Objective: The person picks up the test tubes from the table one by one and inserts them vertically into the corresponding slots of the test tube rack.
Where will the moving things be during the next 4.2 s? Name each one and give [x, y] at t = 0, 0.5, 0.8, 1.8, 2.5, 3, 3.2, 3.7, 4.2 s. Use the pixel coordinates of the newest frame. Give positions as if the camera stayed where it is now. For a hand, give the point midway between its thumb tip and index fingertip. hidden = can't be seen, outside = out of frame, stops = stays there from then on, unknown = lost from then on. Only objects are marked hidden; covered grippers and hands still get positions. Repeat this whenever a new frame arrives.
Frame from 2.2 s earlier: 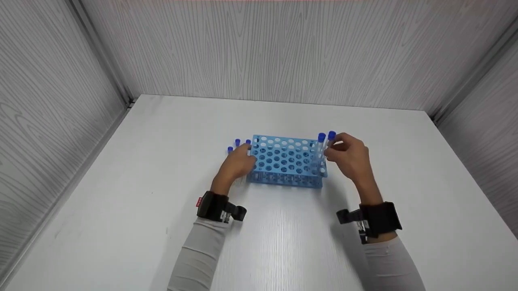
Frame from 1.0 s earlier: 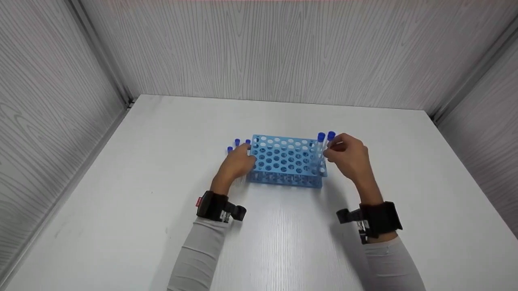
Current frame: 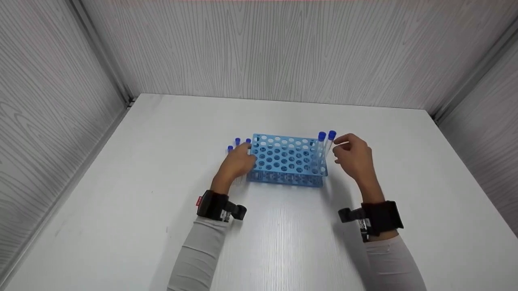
right hand: [332, 141] [328, 145] [325, 148] [320, 156] stops

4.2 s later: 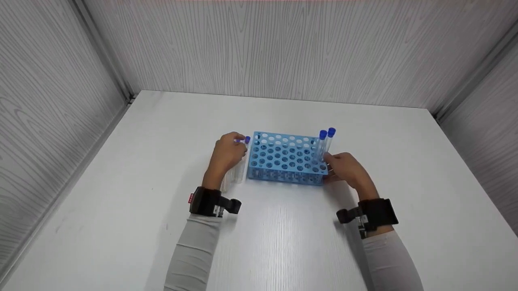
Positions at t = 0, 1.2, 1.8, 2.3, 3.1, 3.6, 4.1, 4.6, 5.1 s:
clear test tube with blue cap: [231, 149] [231, 149] [232, 167] [231, 168] [229, 168] [228, 165] [233, 156] [241, 145] [250, 135]
left hand: [241, 138] [225, 145] [225, 155] [223, 157] [223, 158] [223, 156] [229, 147] [234, 134] [241, 124]

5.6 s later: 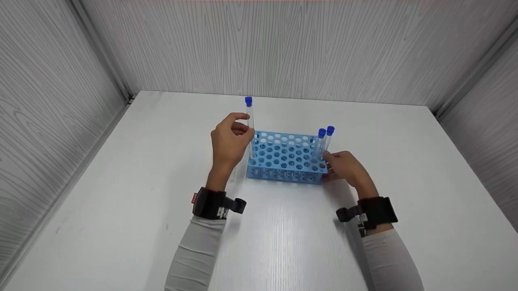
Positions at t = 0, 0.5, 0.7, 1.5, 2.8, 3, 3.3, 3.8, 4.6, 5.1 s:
clear test tube with blue cap: [251, 129] [254, 128] [256, 129] [259, 133] [263, 140] stops
left hand: [248, 119] [250, 119] [251, 119] [255, 126] [259, 137] [259, 138] [259, 138] [259, 139] [246, 132] [236, 137]

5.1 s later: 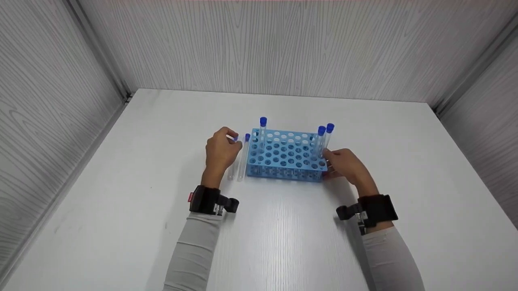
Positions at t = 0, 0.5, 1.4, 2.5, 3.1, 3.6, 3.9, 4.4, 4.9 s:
clear test tube with blue cap: [232, 167] [232, 167] [233, 158] [230, 156] [232, 152] [233, 146] [236, 142] [240, 137] [242, 137]
left hand: [235, 135] [233, 140] [230, 146] [230, 145] [232, 143] [233, 136] [234, 132] [237, 126] [241, 125]

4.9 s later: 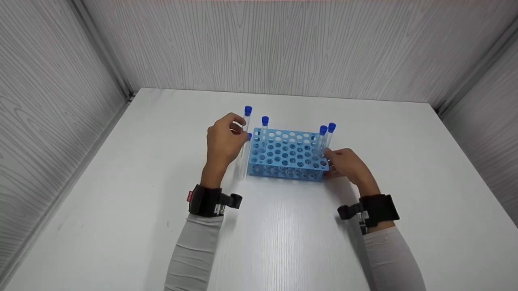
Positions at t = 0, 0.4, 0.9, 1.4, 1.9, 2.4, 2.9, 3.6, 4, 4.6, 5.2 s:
clear test tube with blue cap: [244, 136] [247, 136] [249, 132] [251, 130] [254, 131] stops
left hand: [243, 124] [244, 124] [245, 119] [247, 116] [249, 119] [252, 121] [254, 126] [253, 129] [253, 129] [253, 130] [247, 132]

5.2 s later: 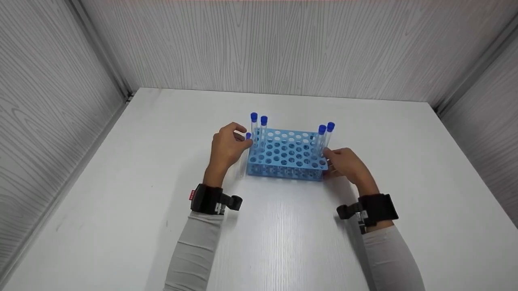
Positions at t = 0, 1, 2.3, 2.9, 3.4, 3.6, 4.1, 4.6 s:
left hand: [246, 132] [241, 144] [237, 148] [238, 152] [236, 153] [237, 153] [237, 153] [237, 149]

